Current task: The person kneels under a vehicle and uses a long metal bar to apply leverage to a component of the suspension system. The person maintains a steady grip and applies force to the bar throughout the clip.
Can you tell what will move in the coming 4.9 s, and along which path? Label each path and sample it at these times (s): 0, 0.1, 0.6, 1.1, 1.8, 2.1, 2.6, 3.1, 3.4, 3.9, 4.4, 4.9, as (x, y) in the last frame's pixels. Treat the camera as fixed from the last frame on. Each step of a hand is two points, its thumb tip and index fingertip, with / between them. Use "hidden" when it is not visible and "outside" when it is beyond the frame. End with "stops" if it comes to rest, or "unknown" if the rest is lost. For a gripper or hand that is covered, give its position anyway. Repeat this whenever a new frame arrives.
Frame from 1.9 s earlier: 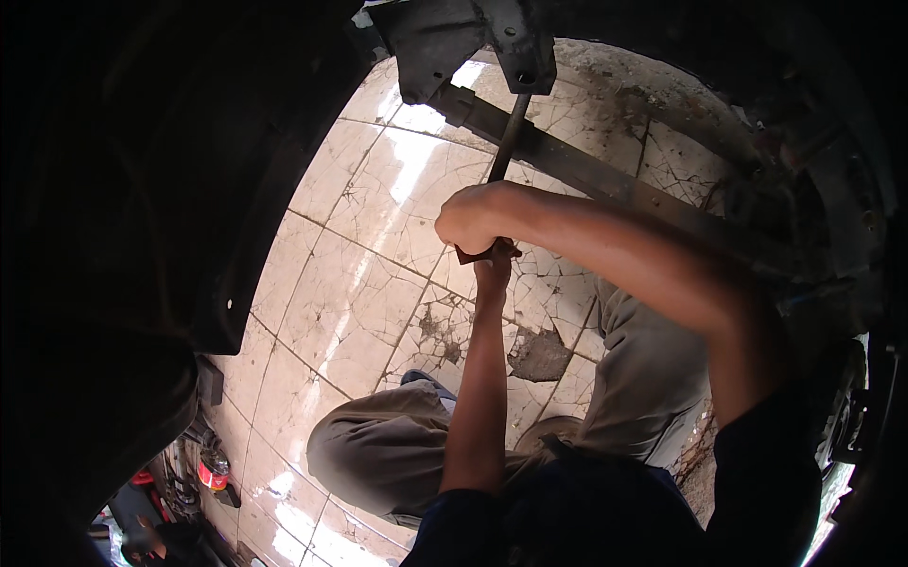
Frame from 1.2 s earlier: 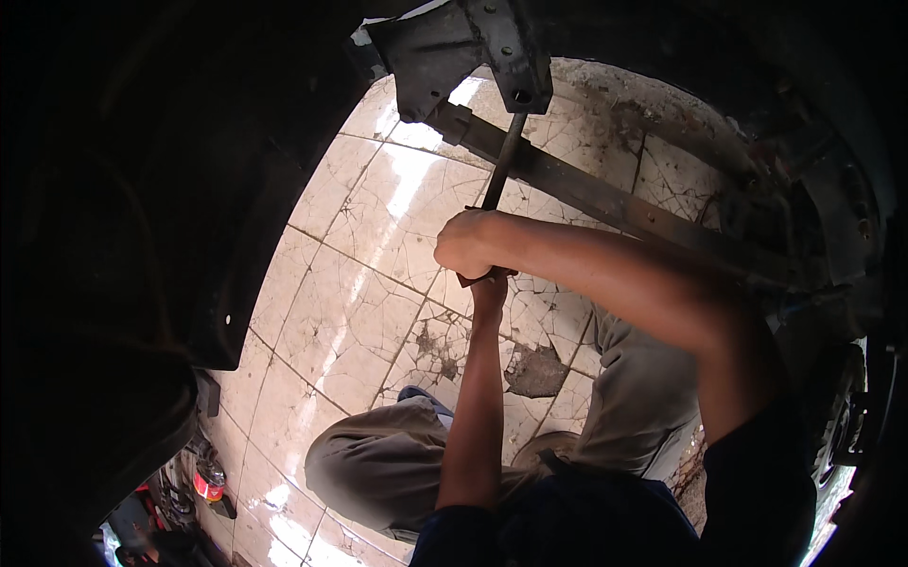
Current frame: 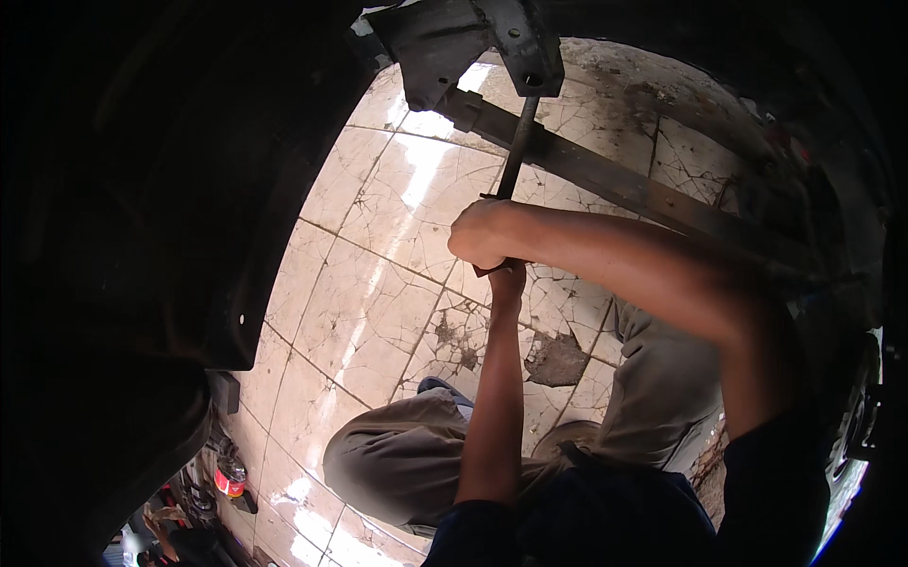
long metal bar: (515, 159) (524, 153) (530, 146) (527, 149) (532, 151) (513, 154) (527, 152) (535, 147) (540, 145) (528, 151) stops
reddish-brown sandpaper: (482, 271) (482, 267) (487, 256) (488, 259) (494, 263) (476, 272) (488, 263) (490, 259) (494, 256) (484, 265) stops
left hand: (518, 242)/(509, 231) (529, 234)/(526, 230) (529, 236)/(534, 239) (532, 235)/(530, 231) (534, 231)/(534, 228) (513, 235)/(504, 226) (530, 234)/(526, 227) (535, 231)/(534, 225) (539, 226)/(538, 221) (529, 233)/(530, 231) (524, 233)/(526, 233) (527, 233)/(519, 222)
right hand: (490, 252)/(487, 249) (497, 250)/(495, 248) (496, 241)/(495, 241) (501, 244)/(500, 244) (511, 243)/(506, 246) (490, 253)/(487, 255) (503, 247)/(499, 248) (506, 247)/(506, 245) (510, 243)/(508, 240) (499, 250)/(499, 244) stops

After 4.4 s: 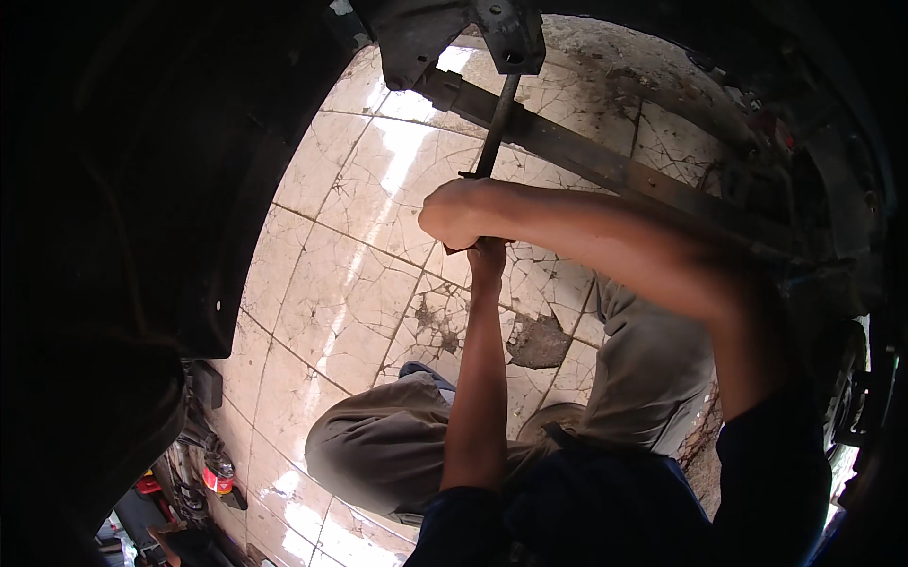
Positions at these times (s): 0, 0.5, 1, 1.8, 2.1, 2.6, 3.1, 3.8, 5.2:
long metal bar: (495, 135) (496, 135) (495, 139) (495, 131) (496, 134) (499, 128) (498, 132) (498, 131) (517, 130)
reddish-brown sandpaper: (453, 249) (456, 251) (453, 248) (448, 240) (452, 243) (440, 232) (436, 240) (458, 242) (475, 244)
left hand: (496, 216)/(498, 216) (499, 216)/(490, 205) (501, 216)/(493, 210) (500, 218)/(500, 214) (503, 214)/(493, 209) (499, 219)/(505, 221) (499, 212)/(505, 212) (498, 215)/(503, 214) (515, 208)/(515, 209)
right hand: (465, 235)/(464, 230) (467, 235)/(466, 230) (467, 236)/(467, 232) (459, 227)/(459, 222) (460, 231)/(461, 223) (455, 218)/(455, 218) (454, 218)/(452, 220) (466, 227)/(466, 222) (485, 228)/(485, 223)

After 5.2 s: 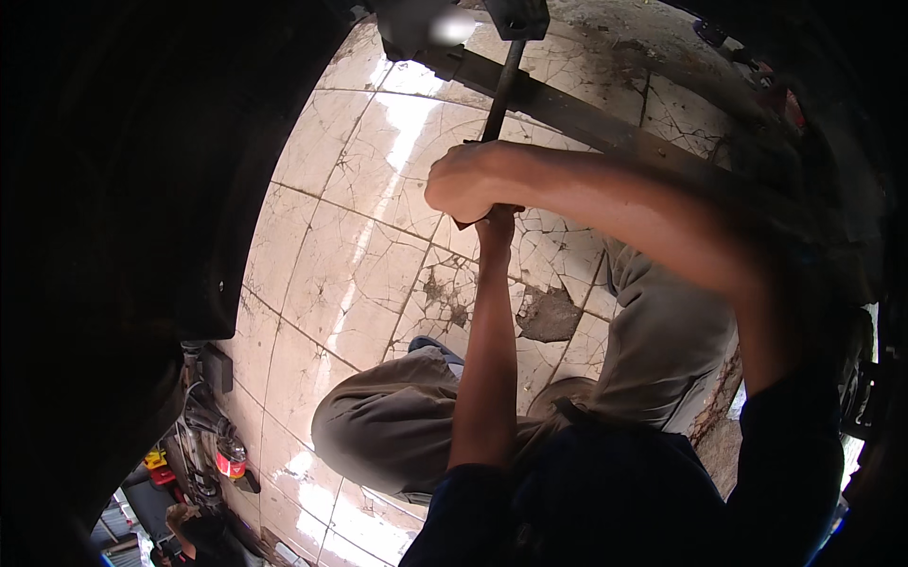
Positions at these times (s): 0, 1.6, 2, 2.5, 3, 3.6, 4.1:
long metal bar: (499, 105) (486, 117) (471, 118) (481, 111) (490, 105) (481, 108) (479, 112)
left hand: (504, 184)/(504, 185) (499, 195)/(499, 193) (497, 193)/(496, 190) (491, 197)/(496, 196) (497, 197)/(496, 188) (491, 198)/(491, 191) (489, 198)/(493, 196)
right hand: (473, 206)/(473, 201) (465, 214)/(465, 210) (462, 210)/(462, 210) (464, 206)/(463, 211) (468, 210)/(470, 209) (464, 210)/(463, 212) (460, 203)/(458, 217)

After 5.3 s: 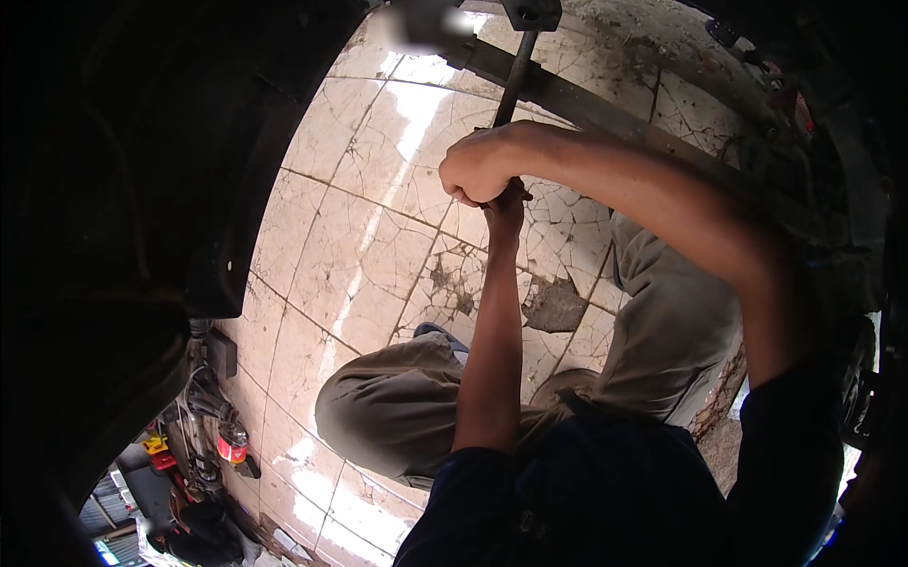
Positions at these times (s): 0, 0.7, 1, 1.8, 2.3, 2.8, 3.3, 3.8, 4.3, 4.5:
long metal bar: (511, 94) (519, 89) (532, 85) (516, 91) (514, 92) (513, 93) (516, 91) (521, 81) (519, 77) (512, 93)
reddish-brown sandpaper: (485, 204) (492, 186) (505, 190) (488, 194) (494, 196) (495, 198) (488, 193) (454, 159) (444, 156) (461, 177)
right hand: (487, 182)/(484, 194) (487, 177)/(484, 187) (492, 180)/(491, 188) (492, 174)/(488, 188) (491, 181)/(486, 193) (489, 179)/(487, 191) (485, 177)/(482, 188) (468, 143)/(450, 141) (464, 136)/(450, 134) (488, 176)/(479, 165)

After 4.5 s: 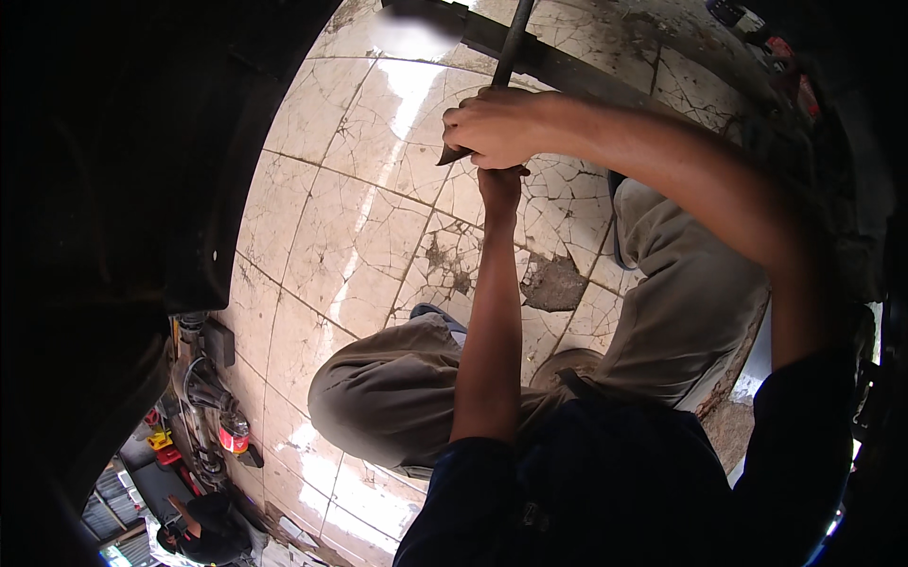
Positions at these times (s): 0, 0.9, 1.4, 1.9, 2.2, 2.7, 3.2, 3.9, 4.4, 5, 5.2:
long metal bar: (505, 65) (502, 67) (528, 62) (502, 71) (509, 67) (506, 71) (517, 69) (507, 73) (504, 73) (499, 72) (512, 70)
reddish-brown sandpaper: (453, 153) (461, 178) (476, 167) (456, 180) (451, 164) (451, 171) (473, 173) (459, 178) (456, 180) (452, 183) (465, 174)
left hand: (510, 154)/(518, 154) (512, 152)/(505, 144) (511, 155)/(497, 142) (511, 160)/(507, 150) (519, 156)/(515, 147) (510, 153)/(499, 140) (520, 148)/(502, 130) (520, 146)/(504, 129) (517, 147)/(502, 131) (512, 152)/(498, 137) (515, 151)/(509, 142)
right hand: (482, 151)/(471, 140) (490, 163)/(490, 161) (476, 180)/(482, 166) (471, 170)/(466, 165) (483, 157)/(459, 155) (471, 164)/(469, 160) (489, 169)/(482, 162) (491, 168)/(484, 163) (487, 170)/(483, 164) (473, 168)/(476, 163) (484, 164)/(486, 162)

